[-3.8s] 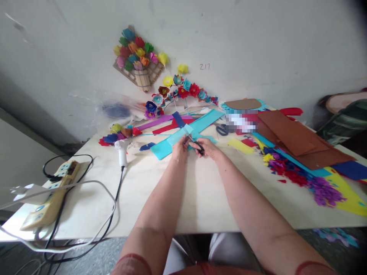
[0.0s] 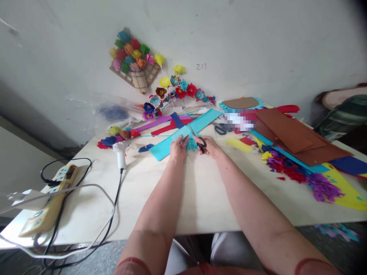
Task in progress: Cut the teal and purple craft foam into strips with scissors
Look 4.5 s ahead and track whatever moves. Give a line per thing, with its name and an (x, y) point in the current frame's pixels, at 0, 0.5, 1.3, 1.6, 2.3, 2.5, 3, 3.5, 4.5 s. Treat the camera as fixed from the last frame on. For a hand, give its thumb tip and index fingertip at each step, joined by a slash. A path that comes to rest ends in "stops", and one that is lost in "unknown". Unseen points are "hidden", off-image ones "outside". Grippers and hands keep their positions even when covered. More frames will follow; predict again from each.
right hand: (192, 136)/(197, 143) (191, 139)/(195, 146) (189, 145)/(197, 148) (188, 145)/(196, 148) (188, 146)/(196, 148) (188, 146)/(196, 148) (188, 147)/(195, 147) (189, 145)/(197, 147) (190, 143)/(197, 146)

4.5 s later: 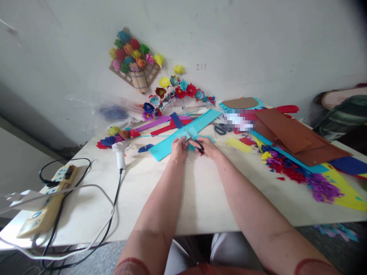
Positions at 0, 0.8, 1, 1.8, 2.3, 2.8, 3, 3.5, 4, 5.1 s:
black-handled scissors: (196, 144) (195, 143) (196, 142) (198, 141) (203, 134) (201, 135) (206, 132) (234, 129) (217, 131) (209, 134)
short teal foam strip: (183, 134) (183, 136) (181, 135) (178, 135) (182, 138) (189, 139) (192, 141) hidden hidden hidden
left hand: (185, 137)/(181, 138) (185, 138)/(179, 139) (184, 138)/(177, 139) (180, 134)/(178, 135) (186, 135)/(184, 136) (192, 136)/(190, 140) (192, 135)/(190, 138) (183, 134)/(183, 135) (182, 133)/(182, 134) (179, 136)/(179, 136)
right hand: (189, 143)/(197, 146) (187, 144)/(196, 146) (188, 143)/(197, 146) (193, 138)/(195, 143) (196, 137)/(200, 131) (194, 139)/(198, 134) (199, 134)/(204, 130) (228, 135)/(233, 130) (211, 132)/(215, 132) (206, 135)/(208, 134)

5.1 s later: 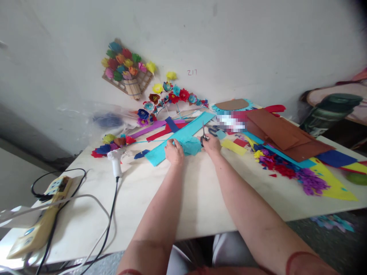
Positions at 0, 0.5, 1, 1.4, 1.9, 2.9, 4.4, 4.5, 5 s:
long teal foam strip: (182, 137) (182, 137) (183, 135) (184, 134) (187, 133) (186, 126) (182, 127) stops
left hand: (175, 140)/(175, 140) (165, 146)/(161, 142) (161, 151)/(157, 144) (168, 151)/(162, 145) (166, 150)/(161, 149) (162, 139)/(158, 133) (180, 149)/(181, 144) (180, 148)/(181, 144) (176, 146)/(177, 141)
right hand: (201, 138)/(203, 136) (200, 137)/(203, 136) (202, 137)/(204, 135) (202, 137)/(204, 135) (201, 137)/(203, 136) (199, 138)/(201, 135) (207, 142)/(209, 141) (207, 141)/(209, 140) (208, 141)/(210, 137)

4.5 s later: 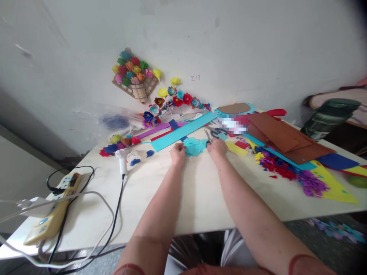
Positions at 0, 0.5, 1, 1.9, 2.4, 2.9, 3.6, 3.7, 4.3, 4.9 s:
black-handled scissors: (209, 140) (211, 139) (202, 139) (197, 140) (183, 145) (166, 142) (162, 143) (162, 143) (163, 143) (170, 145)
purple foam strip: (152, 131) (152, 131) (152, 131) (152, 131) (152, 131) (152, 131) (152, 131) (152, 131) (149, 129) (169, 126)
left hand: (183, 149)/(184, 145) (179, 147)/(180, 142) (177, 143)/(177, 142) (169, 139)/(167, 137) (161, 133)/(163, 135) (157, 132)/(162, 135) (147, 139)/(152, 139) (147, 139)/(152, 139) (149, 138)/(154, 138) (155, 129)/(162, 132)
right hand: (210, 143)/(211, 142) (210, 142)/(212, 139) (203, 141)/(204, 136) (199, 144)/(199, 138) (185, 149)/(185, 143) (170, 140)/(170, 142) (157, 136)/(156, 134) (154, 138)/(154, 136) (156, 132)/(155, 128) (173, 125)/(171, 123)

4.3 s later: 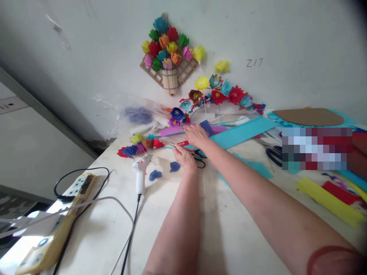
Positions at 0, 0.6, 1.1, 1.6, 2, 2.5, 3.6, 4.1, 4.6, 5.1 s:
black-handled scissors: (194, 155) (207, 164) (207, 183) (207, 188) (209, 178) (213, 171) (213, 171) (213, 171) (213, 171) (212, 176)
purple foam strip: (177, 130) (209, 135) (214, 146) (209, 156) (206, 152) (207, 149) (207, 150) (207, 150) stops
purple foam strip: (220, 129) (220, 129) (220, 129) (220, 129) (220, 129) (216, 127) (210, 118) (229, 134) (242, 144) (254, 153)
left hand: (177, 145)/(183, 146) (189, 136)/(197, 141) (216, 156)/(210, 162) (212, 161)/(208, 167) (201, 152)/(200, 156) (200, 146)/(199, 152) (199, 145)/(198, 153) (199, 147)/(198, 151) (199, 147)/(198, 153) (201, 149)/(200, 156)
right hand: (185, 135)/(183, 129) (216, 134)/(211, 130) (217, 155)/(214, 144) (218, 158)/(214, 150) (217, 157)/(211, 153) (218, 137)/(215, 134) (217, 128)/(219, 120) (240, 139)/(244, 141) (257, 153)/(263, 154) (223, 173)/(218, 166)

